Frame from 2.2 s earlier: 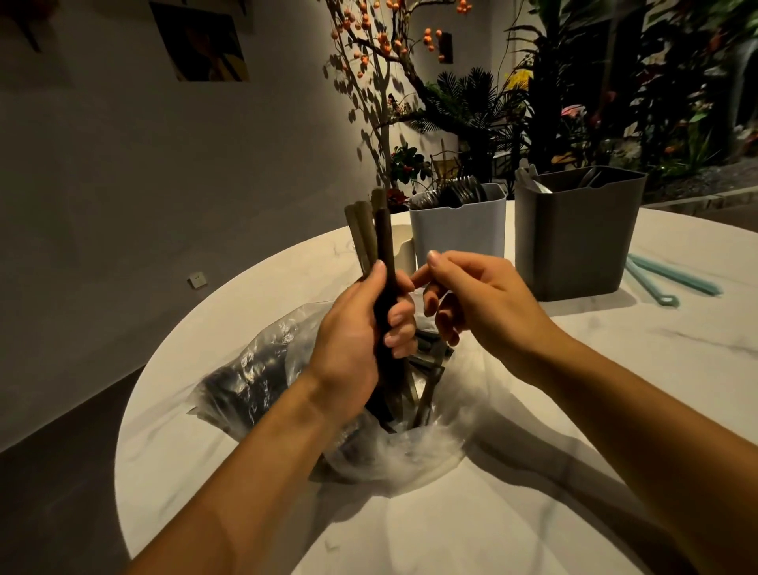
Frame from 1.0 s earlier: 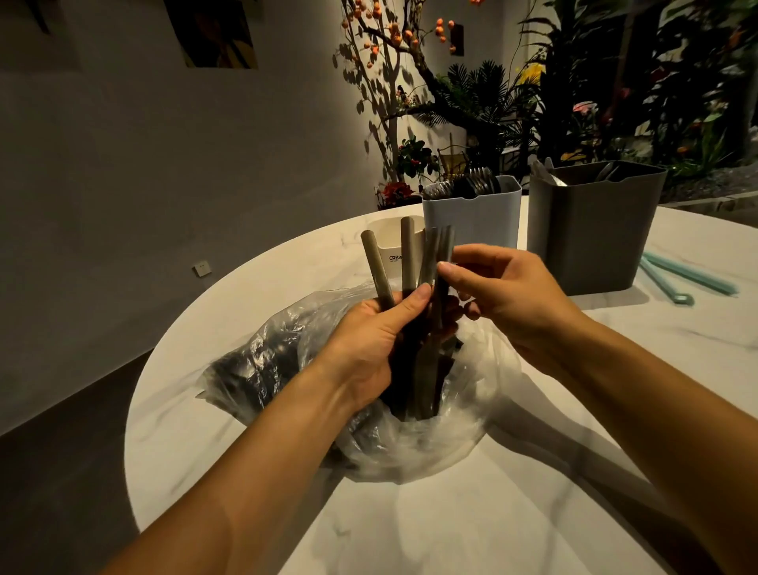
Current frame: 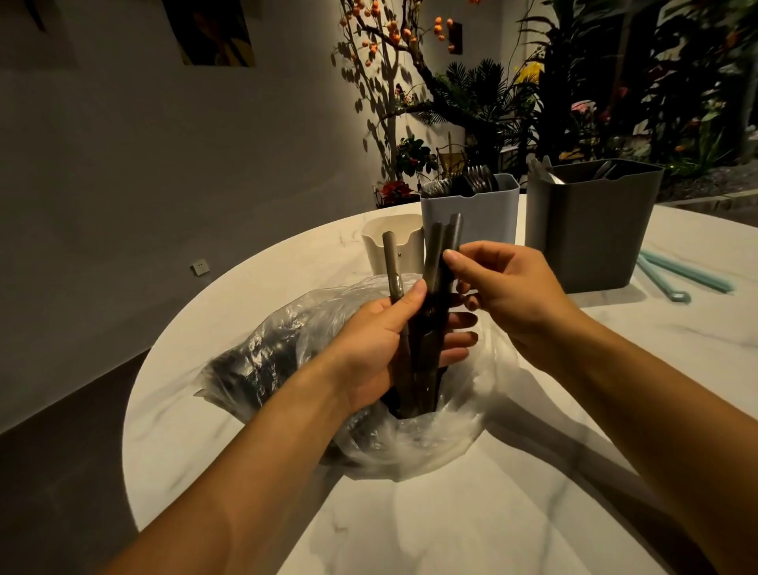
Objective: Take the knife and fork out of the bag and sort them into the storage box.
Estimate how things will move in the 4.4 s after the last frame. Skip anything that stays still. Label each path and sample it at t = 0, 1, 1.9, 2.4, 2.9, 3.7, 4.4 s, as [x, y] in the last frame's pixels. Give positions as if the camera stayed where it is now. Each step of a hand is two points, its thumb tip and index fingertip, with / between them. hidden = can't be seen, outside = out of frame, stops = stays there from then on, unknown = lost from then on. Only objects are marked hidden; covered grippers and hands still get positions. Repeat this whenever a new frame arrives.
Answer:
bunch of dark plastic knives: [424, 320] [398, 326] [545, 110] [594, 71] [572, 165] [570, 163] [561, 176]
left hand: [422, 282]/[457, 298] [449, 290]/[444, 307] [573, 95]/[563, 96] [617, 55]/[621, 54] [557, 107]/[559, 122] [503, 129]/[527, 112] [528, 147]/[534, 112]
right hand: [448, 253]/[438, 264] [442, 302]/[416, 254] [530, 189]/[518, 194] [577, 133]/[572, 124] [624, 127]/[607, 124] [597, 133]/[573, 132] [575, 137]/[562, 72]

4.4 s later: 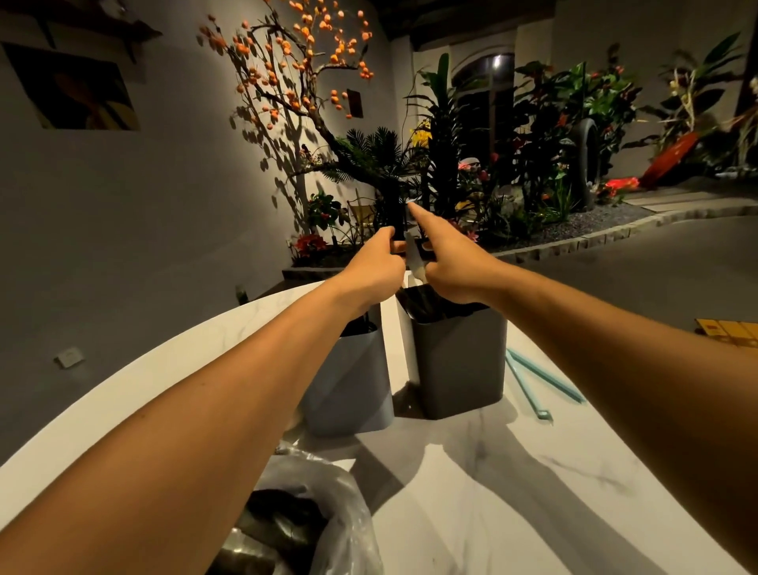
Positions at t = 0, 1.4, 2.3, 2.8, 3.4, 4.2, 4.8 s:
left hand: [391, 272]/[395, 232] [229, 553]/[253, 534] [244, 515]/[289, 471] [276, 561]/[285, 481] [274, 540]/[286, 486] [273, 515]/[303, 488] [132, 455]/[156, 443]
right hand: [430, 267]/[411, 205] outside/[271, 573] [256, 573]/[251, 519] [259, 552]/[239, 502] [255, 567]/[241, 517] [309, 486]/[288, 470] [287, 452]/[262, 474]

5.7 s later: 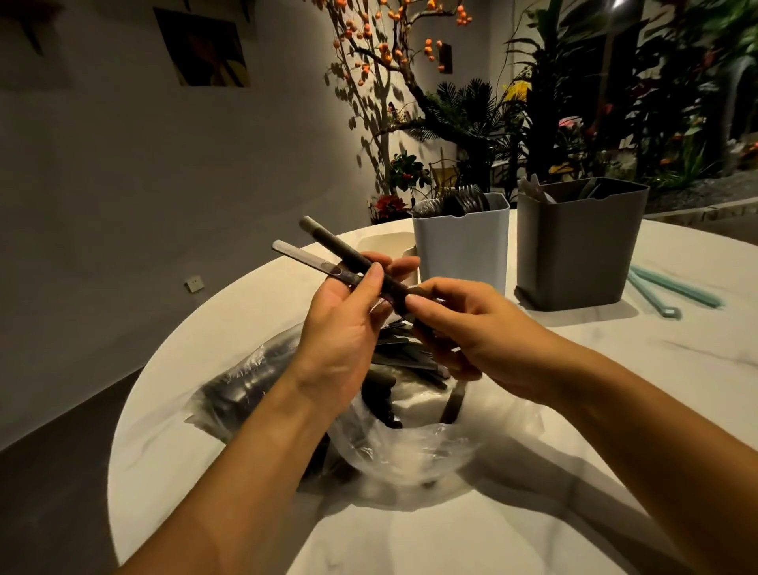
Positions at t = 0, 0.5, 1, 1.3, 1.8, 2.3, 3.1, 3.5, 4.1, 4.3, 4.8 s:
clear plastic cutlery bag: [361, 409] [361, 409] [361, 409] [361, 409] [367, 429] [371, 419] [383, 406] [389, 412] [396, 406] stops
dark plastic knife: [385, 282] [421, 303] [421, 335] [416, 328] [417, 310] [427, 261] [475, 188] [533, 150] [588, 153] [614, 129] [626, 116]
dark plastic fork: [361, 285] [397, 328] [419, 344] [414, 335] [411, 334] [425, 292] [469, 205] [516, 184] [562, 199] [551, 164] [583, 128]
left hand: [378, 269]/[396, 261] [313, 243]/[335, 252] [442, 365]/[424, 343] [431, 338]/[413, 354] [421, 297]/[416, 349] [430, 253]/[447, 300] [492, 175]/[496, 193] [537, 168]/[533, 155] [573, 153]/[598, 178] [536, 138]/[557, 158] [578, 120]/[608, 96]
right hand: [407, 300]/[395, 311] [446, 308]/[430, 321] [456, 318]/[448, 324] [477, 252]/[447, 295] [469, 278]/[448, 277] [459, 228]/[437, 235] [492, 94]/[506, 111] [546, 84]/[544, 106] [614, 66]/[597, 92] [626, 56]/[620, 63] [622, 67]/[624, 67]

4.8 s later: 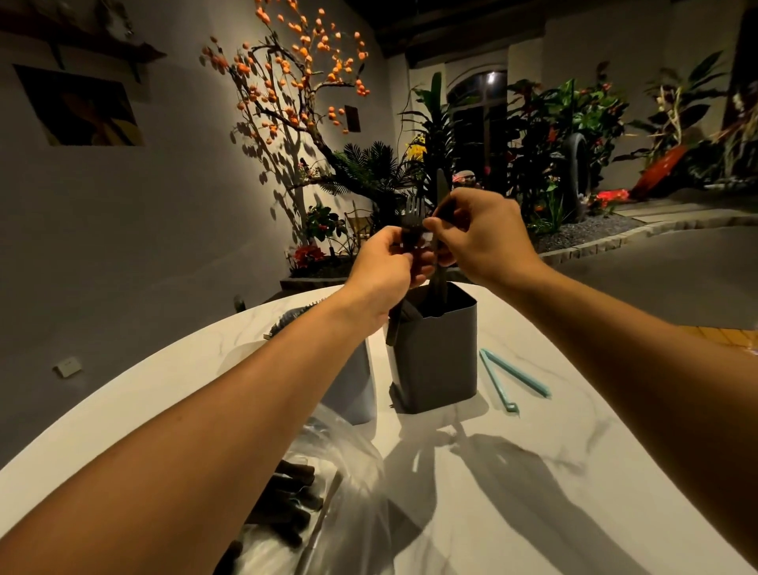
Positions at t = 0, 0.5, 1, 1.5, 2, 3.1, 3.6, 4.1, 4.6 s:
clear plastic cutlery bag: [308, 504] [308, 504] [308, 504] [308, 504] [308, 504] [234, 541] outside outside outside
dark plastic fork: [406, 267] [362, 265] [316, 279] [313, 320] hidden hidden hidden hidden hidden
left hand: [406, 255]/[425, 237] [361, 245]/[378, 238] [319, 271]/[335, 260] [279, 302]/[299, 286] [294, 469]/[299, 488] [242, 470]/[267, 445] [222, 510]/[258, 445] [228, 519]/[269, 467] [263, 499]/[267, 464]
right hand: [429, 217]/[433, 215] [382, 221]/[386, 215] [318, 250]/[306, 218] [349, 293]/[330, 281] [306, 471]/[303, 470] [271, 517]/[268, 475] [244, 538]/[262, 493] [264, 519]/[267, 487] [247, 512]/[237, 485]

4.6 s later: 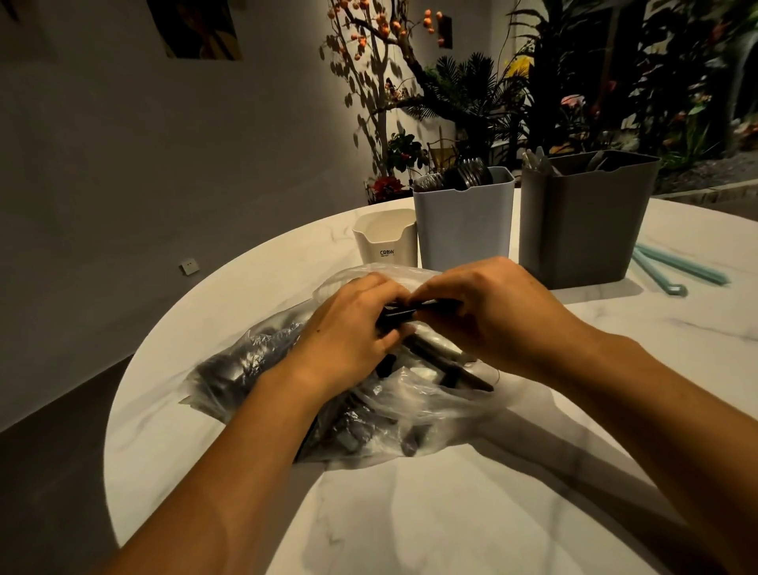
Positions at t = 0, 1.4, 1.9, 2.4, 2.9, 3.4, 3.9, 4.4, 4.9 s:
pair of dark plastic knives: [420, 311] [430, 290] [441, 295] [438, 297] [475, 254] [433, 274] [414, 291] [419, 289] [423, 275]
dark plastic fork: hidden hidden hidden hidden [468, 258] [427, 274] [408, 291] [416, 294] [398, 274]
left hand: [410, 328]/[414, 298] [445, 285]/[457, 309] [430, 270]/[475, 302] [398, 244]/[476, 320] [366, 245]/[438, 290] [426, 276]/[445, 295] [406, 283]/[434, 303] [349, 225]/[440, 287] [412, 260]/[451, 268]
right hand: [414, 316]/[401, 297] [438, 253]/[423, 265] [439, 271]/[452, 288] [427, 267]/[430, 278] [485, 217]/[481, 229] [474, 223]/[481, 213] [454, 284]/[449, 208] [455, 277]/[456, 257] [403, 301]/[395, 329]

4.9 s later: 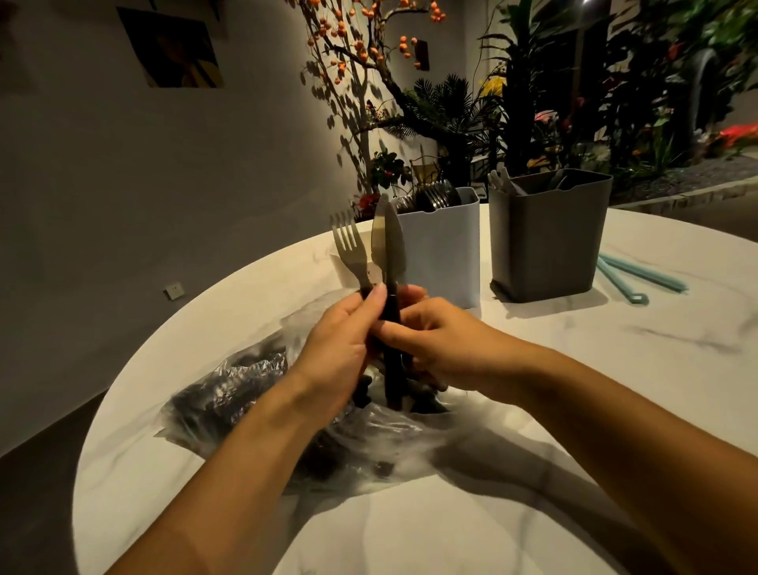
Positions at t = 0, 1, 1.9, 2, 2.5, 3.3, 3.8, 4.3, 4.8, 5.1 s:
pair of dark plastic knives: [391, 296] [383, 304] [428, 233] [440, 222] [503, 185] [580, 102] [564, 139] [576, 152] [556, 167] [553, 162]
dark plastic fork: [366, 296] [373, 304] [439, 234] [447, 223] [491, 187] [498, 131] [487, 144] [498, 152] [505, 152] [503, 146]
left hand: [379, 283]/[417, 289] [390, 299]/[413, 305] [438, 218]/[456, 232] [458, 212]/[470, 217] [507, 144]/[518, 206] [511, 107]/[540, 120] [496, 117]/[520, 128] [506, 139]/[530, 144] [512, 131]/[537, 143] [509, 120]/[537, 134]
right hand: [372, 323]/[367, 351] [399, 265]/[410, 275] [440, 197]/[433, 192] [447, 184]/[447, 181] [514, 118]/[510, 116] [571, 71]/[580, 59] [569, 100]/[569, 96] [579, 105]/[579, 110] [566, 144]/[569, 130] [539, 82]/[535, 83]

